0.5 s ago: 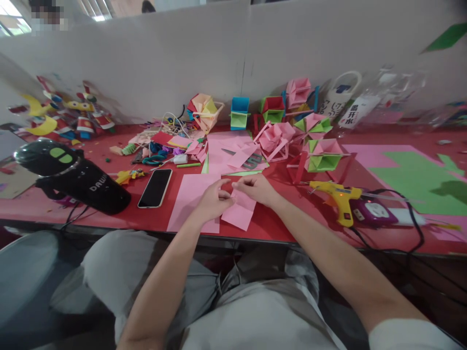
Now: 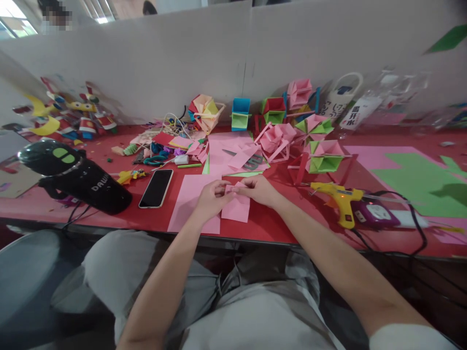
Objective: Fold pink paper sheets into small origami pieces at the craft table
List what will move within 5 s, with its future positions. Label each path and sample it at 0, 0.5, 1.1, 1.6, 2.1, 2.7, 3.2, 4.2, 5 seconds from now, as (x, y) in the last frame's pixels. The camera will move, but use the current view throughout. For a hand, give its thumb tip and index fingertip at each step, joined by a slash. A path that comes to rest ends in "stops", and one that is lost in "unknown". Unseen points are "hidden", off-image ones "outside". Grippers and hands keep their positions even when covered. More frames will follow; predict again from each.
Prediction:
folded pink origami paper: (236, 204) (235, 199) (237, 199) (235, 196) (230, 191) (233, 189) (231, 188) (229, 187) (229, 186)
left hand: (237, 195)/(232, 187) (233, 194)/(231, 186) (232, 195)/(229, 186) (229, 191)/(227, 186) (223, 183)/(220, 181) (229, 188)/(228, 190) (227, 192)/(231, 178) (222, 186)/(224, 176) (220, 186)/(223, 174)
right hand: (233, 189)/(251, 193) (236, 183)/(236, 185) (236, 183)/(242, 187) (239, 177)/(243, 184) (234, 188)/(232, 184) (237, 182)/(237, 176) (237, 183)/(243, 180) (237, 183)/(234, 176) (238, 181)/(242, 179)

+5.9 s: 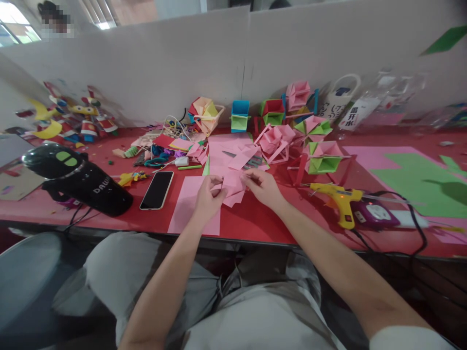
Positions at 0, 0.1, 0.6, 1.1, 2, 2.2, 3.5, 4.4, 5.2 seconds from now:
folded pink origami paper: (233, 188) (233, 187) (234, 190) (232, 187) (235, 191) (234, 192) (233, 188) (229, 187) (226, 180)
left hand: (224, 190)/(222, 181) (224, 190)/(222, 186) (225, 192)/(229, 188) (223, 191)/(227, 184) (228, 187)/(231, 188) (229, 187)/(231, 187) (229, 188)/(228, 190) (225, 185)/(226, 182) (226, 181)/(223, 175)
right hand: (242, 178)/(242, 182) (242, 178)/(243, 181) (238, 185)/(238, 184) (236, 188)/(236, 186) (234, 189)/(237, 189) (234, 188)/(242, 193) (235, 188)/(235, 185) (237, 189)/(232, 188) (239, 183)/(236, 185)

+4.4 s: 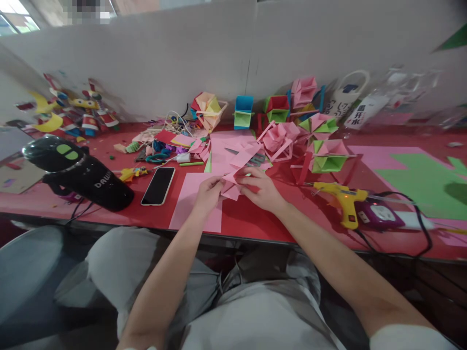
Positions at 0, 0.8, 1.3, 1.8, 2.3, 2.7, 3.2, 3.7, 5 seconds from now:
left hand: (227, 182)/(229, 179) (228, 178)/(225, 172) (228, 180)/(227, 174) (227, 183)/(227, 171) (221, 176)/(224, 172) (220, 175)/(222, 175) (226, 178)/(221, 174) stops

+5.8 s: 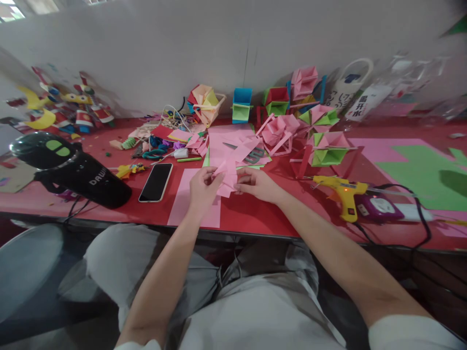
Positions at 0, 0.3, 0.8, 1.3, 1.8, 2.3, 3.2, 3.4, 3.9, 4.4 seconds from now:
left hand: (224, 174)/(219, 171) (217, 170)/(217, 170) (218, 169)/(216, 167) (218, 170)/(215, 166) (230, 176)/(227, 171) (226, 173)/(220, 170) (226, 176)/(217, 166) (220, 171)/(217, 166) (214, 168)/(213, 163) (220, 172)/(217, 164)
right hand: (234, 189)/(235, 177) (235, 189)/(236, 176) (235, 188)/(237, 177) (240, 170)/(239, 166) (232, 182)/(236, 163) (233, 181)/(239, 155) (234, 182)/(235, 161) (234, 181)/(234, 164) (241, 168)/(237, 172) (235, 177)/(239, 185)

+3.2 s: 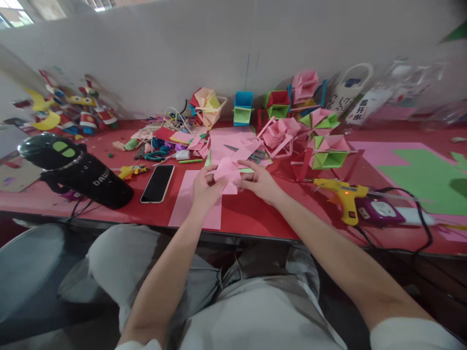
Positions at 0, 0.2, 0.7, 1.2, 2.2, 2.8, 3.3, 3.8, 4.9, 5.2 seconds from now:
folded pink origami paper: (228, 175) (228, 175) (224, 175) (228, 175) (232, 178) (228, 180) (229, 185) (231, 187) stops
left hand: (228, 178)/(219, 168) (221, 173)/(218, 168) (216, 170)/(214, 165) (222, 174)/(219, 166) (230, 185)/(230, 180) (227, 178)/(226, 175) (228, 182)/(232, 180) (232, 183)/(234, 180) stops
right hand: (235, 183)/(236, 163) (235, 183)/(235, 166) (242, 170)/(239, 174) (236, 179)/(240, 187) (240, 177)/(240, 175) (238, 180)/(238, 178) (237, 181)/(236, 181) stops

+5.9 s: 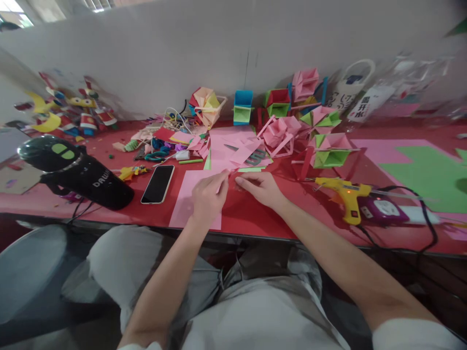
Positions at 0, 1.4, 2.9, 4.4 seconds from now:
folded pink origami paper: (225, 179) (229, 191) stops
left hand: (225, 180)/(230, 173) (233, 186)/(220, 194) (238, 186)/(233, 190) (240, 188)/(228, 194)
right hand: (238, 180)/(236, 186) (238, 183)/(241, 190) stops

